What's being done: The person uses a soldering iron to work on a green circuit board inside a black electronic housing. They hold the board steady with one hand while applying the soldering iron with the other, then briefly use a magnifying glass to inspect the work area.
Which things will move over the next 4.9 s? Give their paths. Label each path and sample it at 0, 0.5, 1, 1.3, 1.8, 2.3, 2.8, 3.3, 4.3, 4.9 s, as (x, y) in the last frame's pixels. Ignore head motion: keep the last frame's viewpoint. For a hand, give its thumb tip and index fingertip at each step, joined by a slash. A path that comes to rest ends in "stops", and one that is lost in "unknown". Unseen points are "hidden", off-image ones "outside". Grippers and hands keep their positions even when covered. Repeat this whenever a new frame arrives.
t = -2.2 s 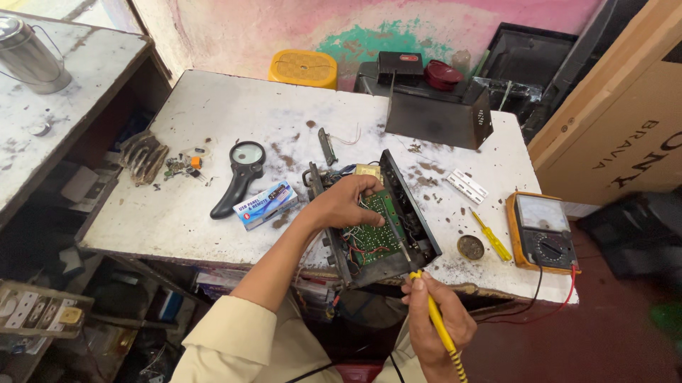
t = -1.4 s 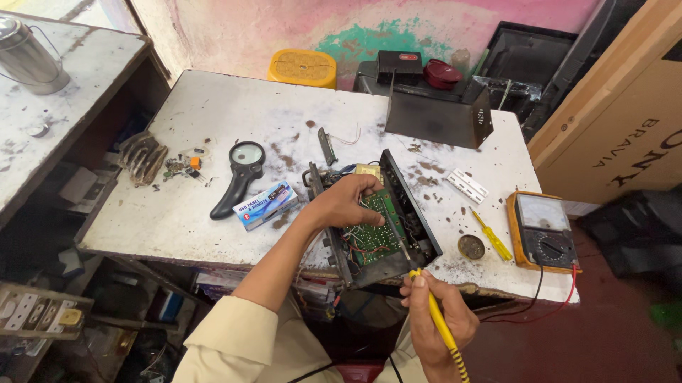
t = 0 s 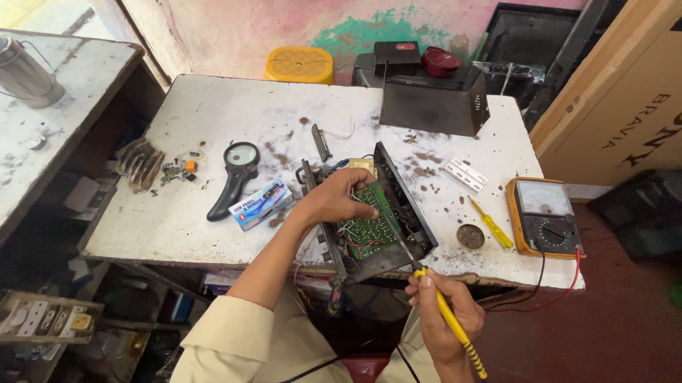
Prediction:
yellow-handled soldering iron: (423, 277) (423, 276) (419, 276) (426, 273) (418, 275) (415, 275) (421, 272) (413, 273) (418, 271) (472, 296)
right hand: (427, 280)/(428, 273) (429, 279)/(428, 273) (422, 282)/(424, 271) (432, 277)/(431, 270) (419, 280)/(420, 271) (418, 280)/(420, 269) (426, 277)/(426, 266) (416, 277)/(417, 270) (422, 275)/(423, 263) (491, 299)/(484, 297)

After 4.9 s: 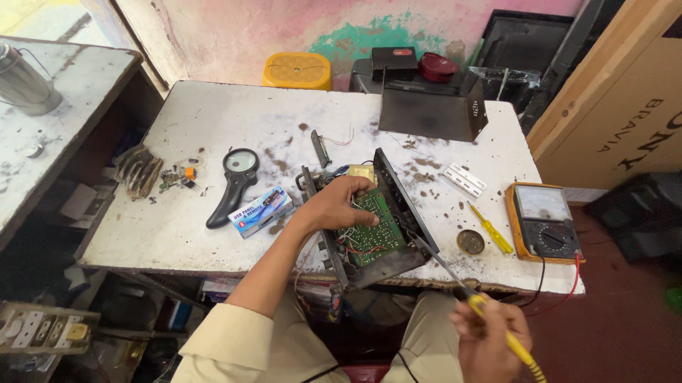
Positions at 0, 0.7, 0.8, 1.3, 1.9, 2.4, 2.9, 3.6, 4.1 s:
yellow-handled soldering iron: (475, 303) (429, 285) (420, 282) (414, 278) (412, 278) (469, 304) (455, 300) (414, 279) (406, 280)
right hand: (494, 306)/(487, 304) (434, 291)/(436, 282) (423, 287)/(425, 279) (416, 285)/(421, 274) (416, 285)/(417, 275) (486, 306)/(478, 305) (467, 307)/(467, 302) (417, 285)/(419, 276) (407, 288)/(413, 276)

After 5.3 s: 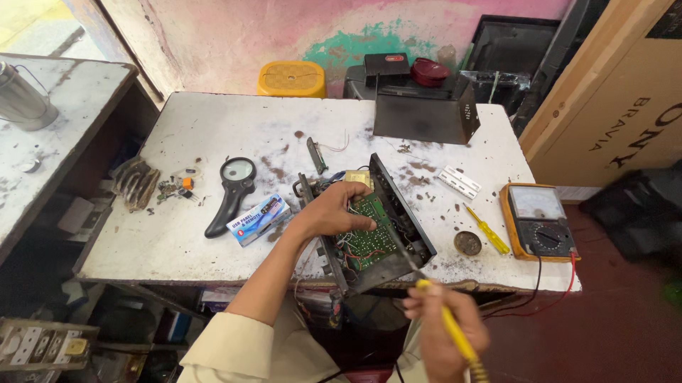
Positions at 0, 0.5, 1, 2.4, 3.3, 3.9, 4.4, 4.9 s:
yellow-handled soldering iron: (424, 285) (492, 309) (415, 278) (412, 278) (407, 278) (411, 277) (409, 278) (413, 273)
right hand: (435, 290)/(432, 287) (506, 312)/(498, 312) (419, 284)/(420, 275) (415, 284)/(416, 275) (408, 283)/(412, 273) (413, 283)/(416, 272) (413, 283)/(414, 275) (417, 279)/(418, 271)

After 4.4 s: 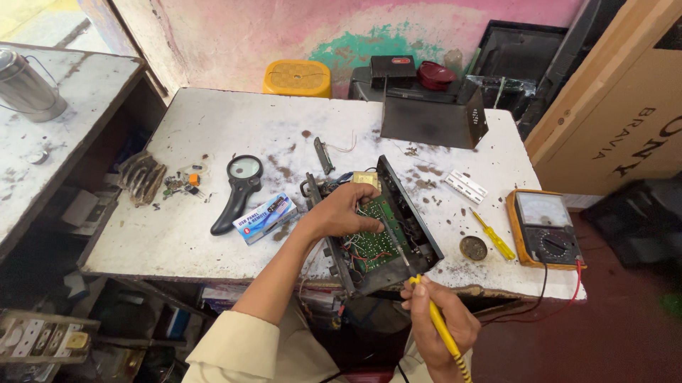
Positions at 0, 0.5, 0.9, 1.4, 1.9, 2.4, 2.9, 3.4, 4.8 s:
yellow-handled soldering iron: (418, 282) (421, 277) (432, 279) (490, 322) (426, 282) (415, 279) (442, 270) (426, 278) (428, 274)
right hand: (422, 287)/(423, 279) (425, 283)/(426, 276) (447, 283)/(442, 281) (506, 313)/(494, 315) (429, 289)/(431, 281) (416, 283)/(421, 275) (455, 269)/(446, 271) (434, 283)/(431, 280) (441, 276)/(435, 273)

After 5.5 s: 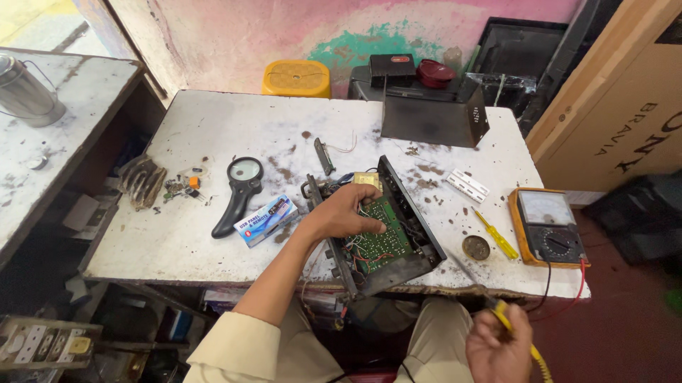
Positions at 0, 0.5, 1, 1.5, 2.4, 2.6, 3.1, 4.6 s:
yellow-handled soldering iron: (500, 309) (460, 297) (422, 277) (419, 278) (419, 279) (418, 279) (416, 277) (499, 313)
right hand: (514, 305)/(502, 307) (471, 302)/(471, 298) (427, 284)/(428, 275) (422, 284)/(422, 275) (422, 285)/(422, 275) (422, 285)/(422, 276) (419, 282)/(420, 275) (514, 313)/(503, 314)

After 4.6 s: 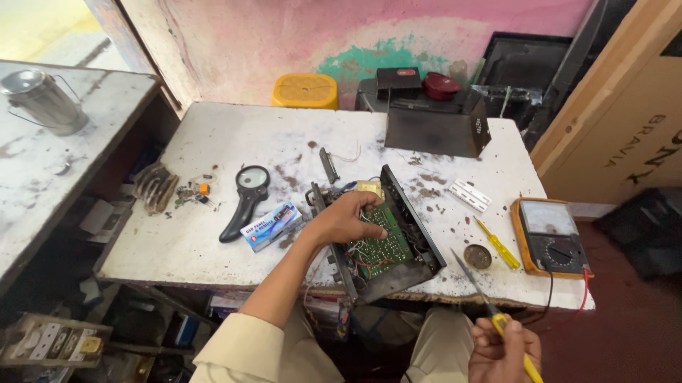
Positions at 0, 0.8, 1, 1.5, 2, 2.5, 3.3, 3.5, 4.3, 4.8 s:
yellow-handled soldering iron: (500, 321) (415, 278) (413, 279) (516, 269) (424, 278) (414, 278) (449, 262) (450, 260) (488, 299) (494, 306)
right hand: (515, 322)/(504, 323) (416, 286)/(420, 278) (415, 287)/(420, 278) (524, 275)/(527, 273) (426, 284)/(428, 279) (416, 282)/(418, 277) (462, 258)/(454, 263) (462, 255)/(456, 263) (505, 295)/(496, 298) (512, 309)/(504, 311)

